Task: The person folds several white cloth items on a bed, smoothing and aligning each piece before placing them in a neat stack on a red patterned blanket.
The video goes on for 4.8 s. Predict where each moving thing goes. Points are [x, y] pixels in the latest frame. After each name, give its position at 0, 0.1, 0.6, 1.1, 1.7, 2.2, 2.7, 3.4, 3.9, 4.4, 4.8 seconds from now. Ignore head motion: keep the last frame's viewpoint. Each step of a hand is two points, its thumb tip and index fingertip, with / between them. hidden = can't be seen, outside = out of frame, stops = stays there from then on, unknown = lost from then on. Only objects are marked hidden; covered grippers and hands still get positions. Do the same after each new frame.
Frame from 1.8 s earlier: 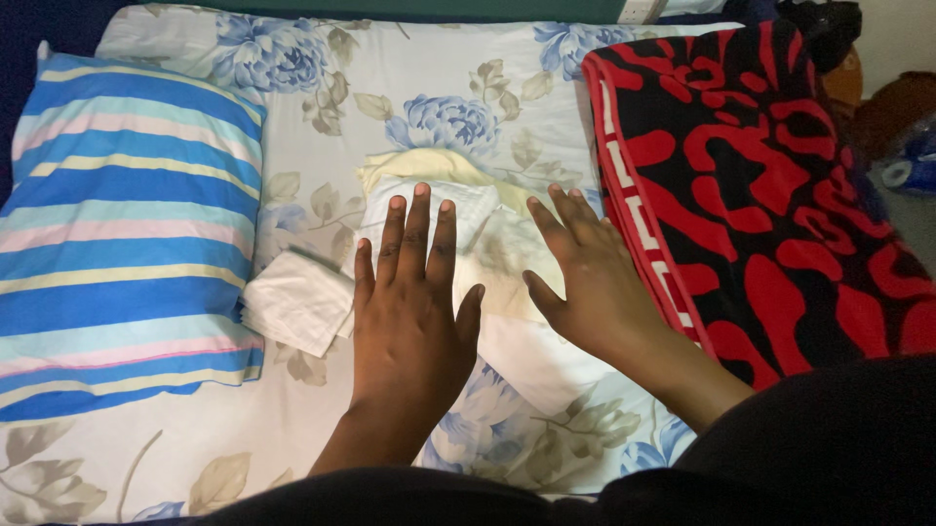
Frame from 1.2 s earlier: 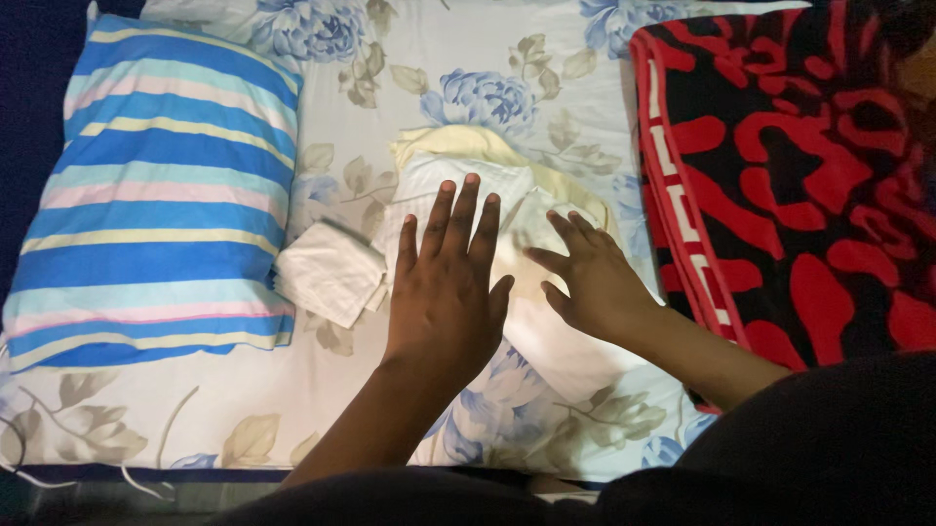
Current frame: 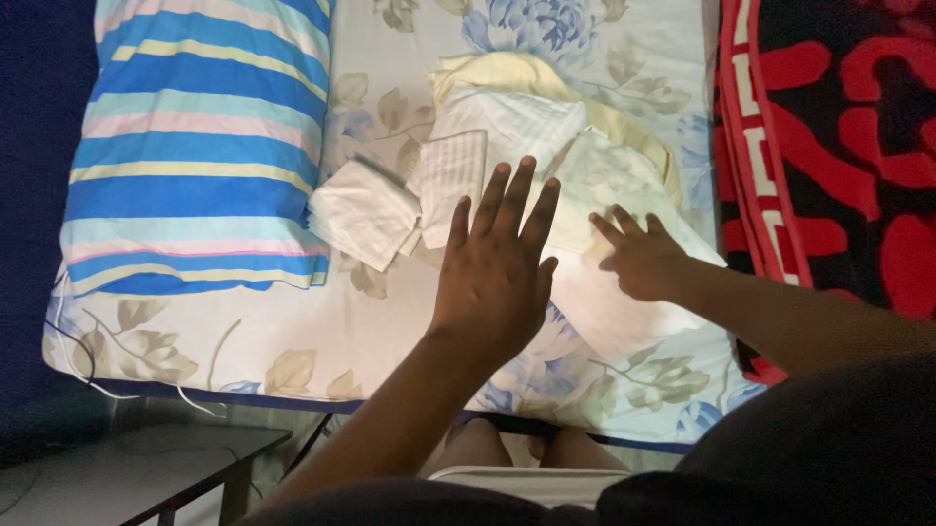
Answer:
small cream towel with hanging loop: [603, 190] [603, 190] [603, 190] [590, 214] [627, 296] [644, 278] [637, 325] [727, 307] [641, 262] [609, 264] [569, 248]
left hand: [549, 264]/[550, 178] [551, 264]/[552, 180] [550, 263]/[550, 180] [557, 276]/[561, 166] [580, 231]/[553, 229] [555, 141]/[548, 118] [405, 4]/[463, 58] [507, 224]/[521, 220] [489, 183]/[520, 211] [421, 167]/[434, 174] [379, 142]/[379, 154]
right hand: [630, 280]/[609, 270] [631, 273]/[605, 255] [657, 268]/[633, 240] [599, 229]/[600, 217] [679, 163]/[672, 150] [667, 169]/[651, 171] [660, 206]/[618, 206] [707, 114]/[669, 117] [722, 87]/[642, 91] [743, 101]/[686, 117] [712, 118]/[694, 134]

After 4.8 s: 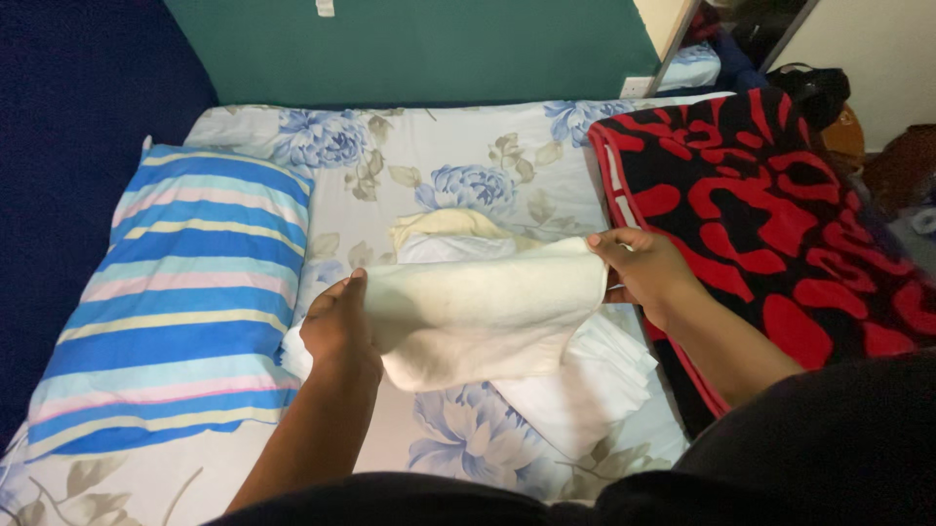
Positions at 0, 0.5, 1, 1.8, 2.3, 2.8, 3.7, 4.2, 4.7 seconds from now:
small cream towel with hanging loop: [483, 313] [488, 290] [517, 244] [516, 346] [528, 299] [525, 337] [523, 323] [510, 352] [494, 260]
left hand: [358, 270]/[358, 280] [380, 263]/[376, 252] [413, 258]/[406, 242] [430, 328]/[432, 322] [442, 355]/[450, 331] [458, 390]/[452, 377] [436, 304]/[431, 303] [448, 314]/[461, 325] [406, 210]/[407, 221]
right hand: [592, 240]/[586, 251] [613, 222]/[598, 223] [645, 207]/[634, 208] [611, 319]/[607, 299] [626, 325]/[615, 307] [622, 380]/[614, 362] [620, 278]/[612, 282] [592, 299]/[579, 297] [595, 190]/[591, 188]

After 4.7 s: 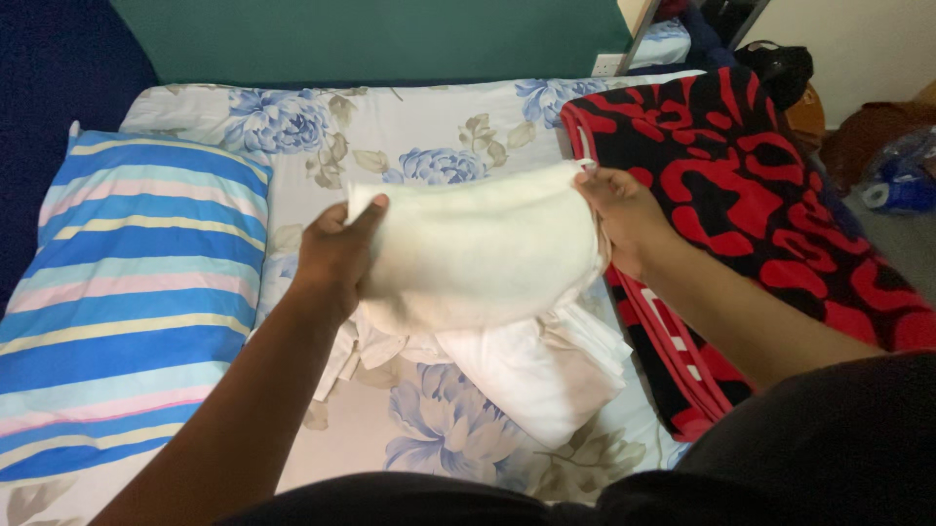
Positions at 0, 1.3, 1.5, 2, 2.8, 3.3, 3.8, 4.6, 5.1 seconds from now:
small cream towel with hanging loop: [475, 251] [470, 273] [487, 284] [484, 250] [482, 251] [466, 238] [485, 229] [538, 266] [520, 262]
left hand: [381, 200]/[382, 210] [402, 279]/[380, 223] [431, 269]/[386, 203] [406, 277]/[375, 231] [367, 207]/[369, 214] [344, 221]/[347, 229] [404, 250]/[374, 242] [451, 294]/[418, 275] [416, 293]/[402, 254]
right hand: [579, 178]/[575, 176] [556, 232]/[536, 200] [555, 201]/[546, 202] [583, 194]/[558, 183] [573, 191]/[544, 208] [572, 210]/[557, 206] [573, 216]/[572, 188] [627, 280]/[602, 249] [610, 284]/[602, 269]

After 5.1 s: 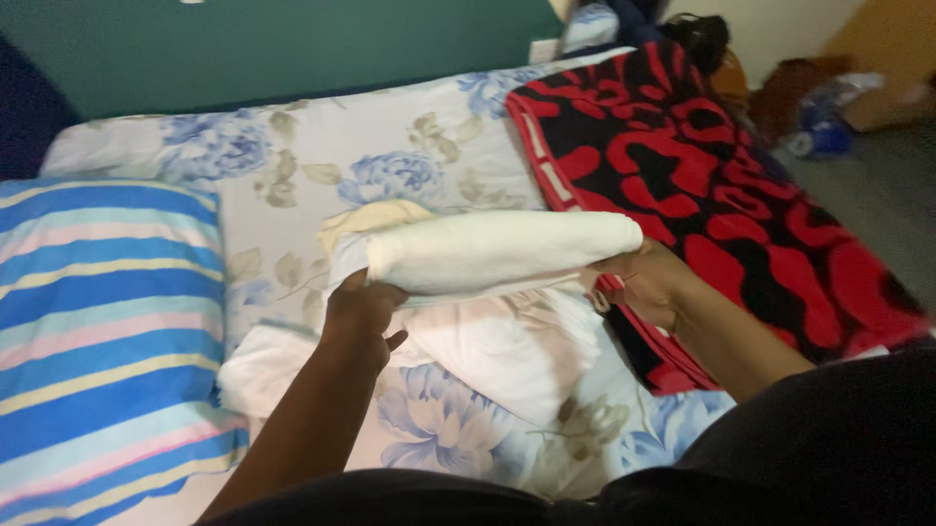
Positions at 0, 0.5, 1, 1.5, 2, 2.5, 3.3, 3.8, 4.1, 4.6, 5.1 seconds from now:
small cream towel with hanging loop: [500, 251] [535, 297] [576, 330] [591, 330] [646, 306] [660, 307] [699, 352] [695, 356] [679, 353] stops
left hand: [403, 296]/[383, 260] [417, 283]/[410, 273] [480, 302]/[461, 270] [563, 324]/[570, 284] [671, 261]/[672, 263] [646, 277]/[648, 260] [708, 323]/[684, 318] [751, 323]/[740, 325] [756, 346]/[730, 338] [732, 366]/[711, 351] [731, 369]/[713, 353]
right hand: [589, 260]/[579, 248] [613, 339]/[594, 326] [673, 342]/[669, 321] [771, 321]/[739, 313] [850, 265]/[852, 242] [843, 252]/[846, 241] [890, 290]/[866, 275] [871, 296]/[850, 283] [862, 325]/[834, 317] [842, 314]/[819, 299] [843, 318]/[826, 316]

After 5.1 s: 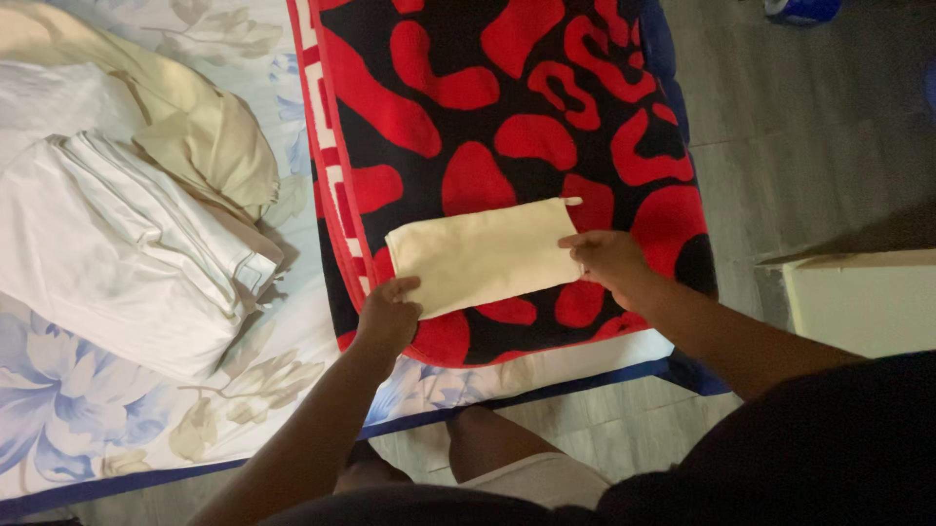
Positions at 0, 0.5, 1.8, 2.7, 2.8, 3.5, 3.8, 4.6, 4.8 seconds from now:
small cream towel with hanging loop: [484, 257] [504, 252] [571, 210] [571, 210] hidden hidden hidden hidden hidden
left hand: [417, 310]/[417, 285] [442, 327]/[428, 278] [6, 482]/[40, 457] outside outside outside outside outside outside
right hand: [572, 252]/[563, 246] [574, 279]/[566, 233] [331, 340]/[324, 320] [1, 293]/outside outside outside [37, 244]/[44, 239] outside outside

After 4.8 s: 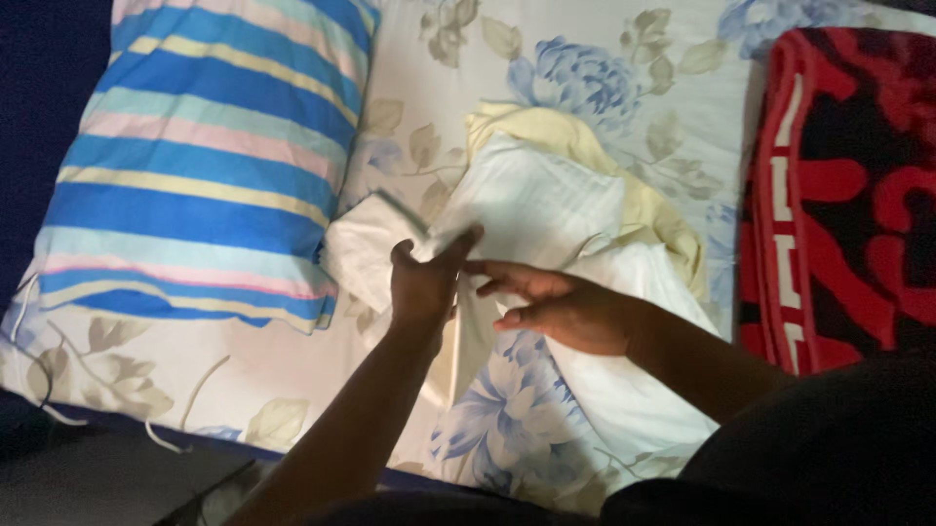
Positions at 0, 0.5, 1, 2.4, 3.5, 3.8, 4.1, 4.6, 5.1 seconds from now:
white satin-striped pillowcase: [456, 314] [524, 331] [533, 322] [554, 320] [558, 259] [592, 108] [584, 214] [553, 260] [537, 275]
left hand: [465, 241]/[418, 252] [520, 318]/[545, 267] [628, 293]/[622, 250] [701, 312]/[691, 286] [311, 241]/[310, 216] [147, 102]/outside [303, 326]/[323, 280] [275, 347]/[285, 345] [254, 374]/[262, 361]
right hand: [508, 321]/[470, 267] [577, 296]/[567, 265] [677, 284]/[655, 256] [782, 334]/[772, 299] outside/[926, 139] outside [910, 258]/[915, 235] [862, 347]/[868, 337] [870, 375]/[872, 364]

